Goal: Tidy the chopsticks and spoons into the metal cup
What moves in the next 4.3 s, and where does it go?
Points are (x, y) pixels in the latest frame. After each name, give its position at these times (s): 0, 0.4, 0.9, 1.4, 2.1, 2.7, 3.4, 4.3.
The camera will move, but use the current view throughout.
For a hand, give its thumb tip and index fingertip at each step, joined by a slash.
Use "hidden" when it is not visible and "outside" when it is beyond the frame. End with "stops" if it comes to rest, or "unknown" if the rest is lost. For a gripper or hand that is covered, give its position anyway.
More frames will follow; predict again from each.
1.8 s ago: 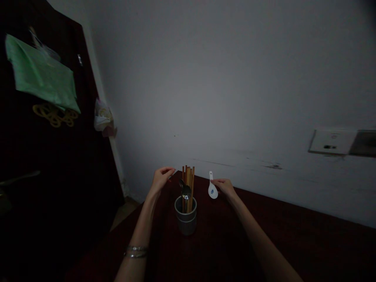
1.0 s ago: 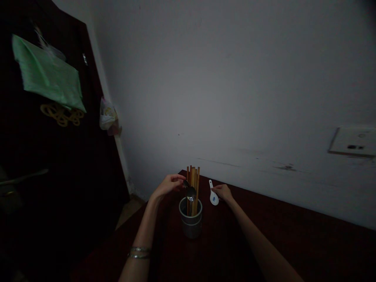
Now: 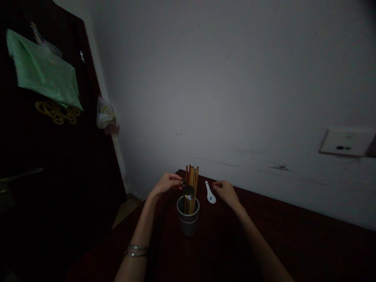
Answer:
long-handled metal spoon: (184, 186) (184, 191) (184, 189) (175, 175) (203, 162) (209, 183) hidden hidden
left hand: (184, 183)/(184, 183) (183, 180)/(184, 179) (182, 176)/(183, 176) (164, 155)/(162, 152) (171, 158)/(176, 158) (184, 201)/(186, 204) (180, 206)/(187, 206) (189, 186)/(190, 186)
right hand: (215, 186)/(212, 186) (217, 179)/(214, 178) (217, 176)/(212, 175) (201, 177)/(197, 169) (205, 176)/(202, 174) (211, 189)/(213, 192) (199, 202)/(197, 203) (200, 204)/(197, 206)

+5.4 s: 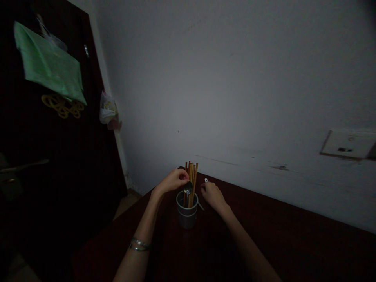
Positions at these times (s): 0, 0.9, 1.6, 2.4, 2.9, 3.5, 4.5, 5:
short metal spoon: (188, 190) (186, 171) (225, 185) (227, 194) (227, 197) stops
reddish-brown chopstick: hidden hidden hidden hidden hidden hidden (183, 174) (179, 157)
reddish-brown chopstick: hidden hidden hidden hidden hidden hidden (183, 173) (176, 156)
left hand: (188, 181)/(189, 182) (176, 160)/(176, 161) (178, 178)/(177, 180) (175, 190)/(175, 190) (179, 174)/(181, 175) (191, 184)/(192, 186) (187, 172)/(188, 174) (177, 153)/(179, 151)
right hand: (203, 189)/(201, 191) (189, 182)/(185, 181) (224, 187)/(225, 190) (225, 197)/(227, 196) unknown

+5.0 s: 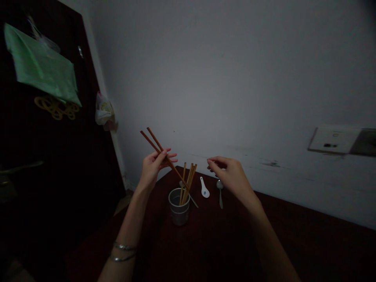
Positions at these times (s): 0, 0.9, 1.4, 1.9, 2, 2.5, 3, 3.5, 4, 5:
reddish-brown chopstick: (161, 155) (144, 184) (148, 207) (148, 210) (147, 211) (146, 213) (146, 213) (137, 224) stops
reddish-brown chopstick: (166, 155) (176, 243) outside outside outside outside outside outside stops
left hand: (168, 152)/(171, 150) (156, 164)/(157, 163) (152, 206)/(148, 210) (151, 208)/(145, 211) (152, 209)/(145, 212) (151, 210)/(145, 212) (153, 207)/(146, 211) (180, 183)/(179, 176) (191, 186)/(191, 187) (194, 140)/(195, 140)
right hand: (209, 163)/(205, 163) (182, 249)/(179, 249) outside outside outside outside outside (199, 234)/(195, 238) (212, 222)/(207, 225) (227, 203)/(220, 193)

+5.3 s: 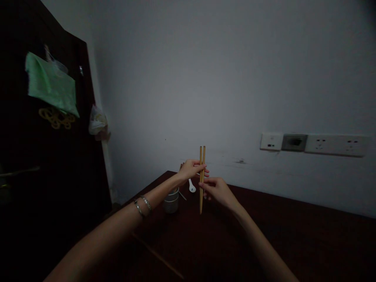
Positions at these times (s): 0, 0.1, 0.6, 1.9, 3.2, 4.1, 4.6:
light wooden chopstick: (200, 179) (200, 183) (199, 242) (203, 235) stops
light wooden chopstick: (203, 179) (206, 183) (219, 199) (214, 191) stops
light wooden chopstick: hidden hidden (178, 177) (178, 177) (158, 172) (165, 181) (165, 180)
light wooden chopstick: hidden hidden (180, 176) (180, 176) (196, 198) (189, 226) (189, 224)
left hand: (206, 165)/(206, 168) (202, 168)/(203, 173) (207, 224)/(204, 210) (180, 178)/(179, 178) (164, 167)/(163, 168) (166, 182)/(164, 185) (166, 182)/(165, 185)
right hand: (199, 183)/(199, 187) (204, 185)/(204, 191) (218, 201)/(220, 201) (189, 175)/(189, 171) (190, 180)/(192, 182) (187, 203)/(188, 200) (193, 191)/(195, 195)

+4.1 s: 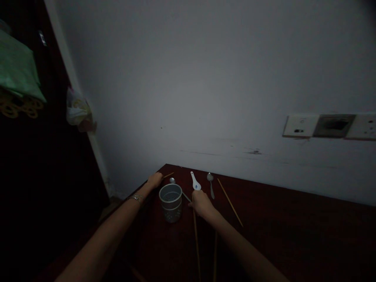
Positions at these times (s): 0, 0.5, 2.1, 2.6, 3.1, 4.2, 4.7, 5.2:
white ceramic spoon: (196, 183) (196, 183) (196, 184) (177, 160) (135, 210) (162, 232) stops
metal cup: (171, 204) (171, 204) (171, 204) (171, 204) hidden (190, 173) stops
light wooden chopstick: (163, 178) (163, 178) hidden (155, 183) stops
left hand: (164, 179)/(162, 181) (164, 179)/(163, 182) (195, 173)/(194, 174) (173, 149)/(174, 150) (145, 189)/(145, 190) (164, 209)/(167, 210) (164, 209)/(167, 211) (164, 212)/(168, 210)
right hand: (191, 206)/(192, 201) (199, 192)/(201, 197) (226, 180)/(224, 182) (191, 195)/(188, 181) unknown

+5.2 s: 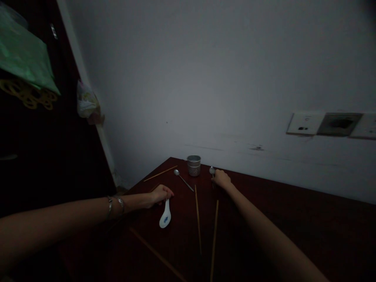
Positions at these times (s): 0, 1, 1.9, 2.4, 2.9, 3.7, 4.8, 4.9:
white ceramic spoon: (166, 215) (167, 217) (166, 217) (167, 216) (169, 227) stops
short metal spoon: (213, 175) (221, 194) (214, 190) (212, 195) (215, 191) stops
left hand: (169, 198)/(173, 197) (175, 193)/(173, 195) (173, 191)/(174, 194) (171, 189)/(172, 190) (197, 199)/(203, 189) (296, 260)/(285, 236) (290, 249)/(277, 228) (289, 250)/(277, 229)
right hand: (213, 180)/(214, 177) (223, 199)/(220, 193) (209, 182)/(211, 180) (211, 186)/(212, 189) unknown

